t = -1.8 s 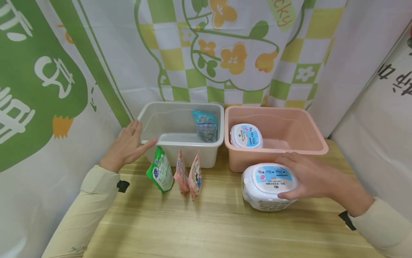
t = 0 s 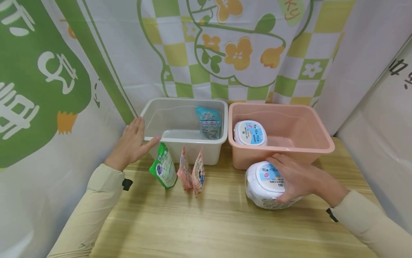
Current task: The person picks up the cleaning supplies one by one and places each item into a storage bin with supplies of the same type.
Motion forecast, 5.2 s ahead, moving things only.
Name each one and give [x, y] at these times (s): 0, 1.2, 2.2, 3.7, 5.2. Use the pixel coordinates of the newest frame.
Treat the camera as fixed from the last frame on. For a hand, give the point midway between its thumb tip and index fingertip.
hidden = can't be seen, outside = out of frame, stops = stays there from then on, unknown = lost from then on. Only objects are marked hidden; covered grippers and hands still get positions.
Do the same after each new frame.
white plastic tub with blue label: [272, 186] [272, 186] [281, 190] [303, 175] [307, 133]
right hand: [263, 177] [260, 177] [267, 182] [285, 167] [293, 126]

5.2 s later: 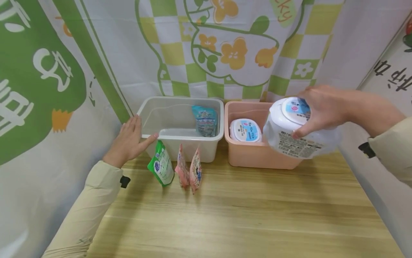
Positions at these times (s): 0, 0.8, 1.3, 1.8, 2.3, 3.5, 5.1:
white plastic tub with blue label: [300, 129] [303, 114] [298, 113] [292, 115] [286, 120] [278, 127] [275, 133]
right hand: [287, 123] [289, 108] [283, 104] [279, 106] [274, 110] [269, 120] [272, 137]

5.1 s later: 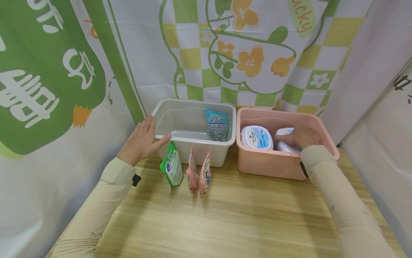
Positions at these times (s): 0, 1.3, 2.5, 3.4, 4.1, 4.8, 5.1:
right hand: [285, 145] [279, 138] [296, 123] [306, 136] [305, 137] unknown

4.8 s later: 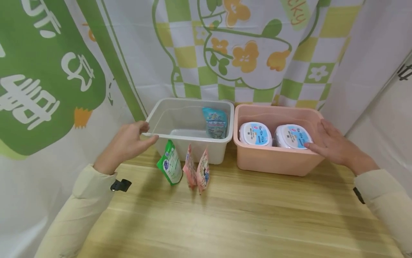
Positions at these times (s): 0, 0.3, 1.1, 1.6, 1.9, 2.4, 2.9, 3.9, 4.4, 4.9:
green and white refill pouch: [170, 163] [170, 163] [171, 163] [171, 164] [171, 163] [170, 163] [169, 164] [164, 164] [161, 159] [158, 151]
left hand: [149, 132] [152, 144] [162, 158] [163, 157] [162, 157] [162, 157] [161, 158] [156, 157] [154, 153] [151, 144]

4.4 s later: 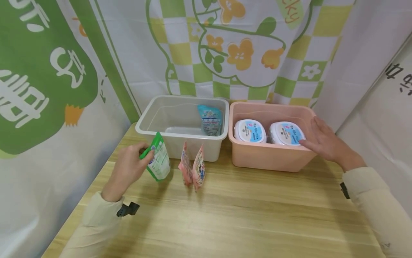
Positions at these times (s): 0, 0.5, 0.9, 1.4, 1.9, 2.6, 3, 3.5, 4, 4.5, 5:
green and white refill pouch: [156, 157] [153, 149] [150, 142] [142, 128] [134, 113] [141, 101] [146, 100] [154, 107] [159, 111] [161, 117] [162, 120]
left hand: [149, 151] [146, 142] [141, 134] [132, 117] [124, 101] [130, 86] [137, 86] [146, 95] [151, 101] [153, 110] [156, 114]

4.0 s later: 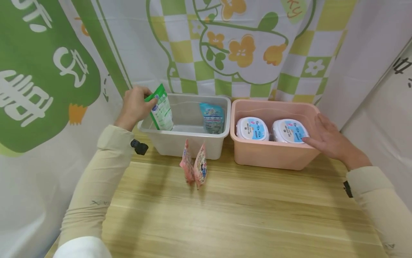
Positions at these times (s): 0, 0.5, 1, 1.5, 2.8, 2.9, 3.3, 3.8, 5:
green and white refill pouch: [160, 110] [162, 115] [164, 118] [165, 120] stops
left hand: [152, 100] [155, 108] [157, 113] [158, 116] [160, 121] [160, 121] [160, 123] [153, 118] [174, 141]

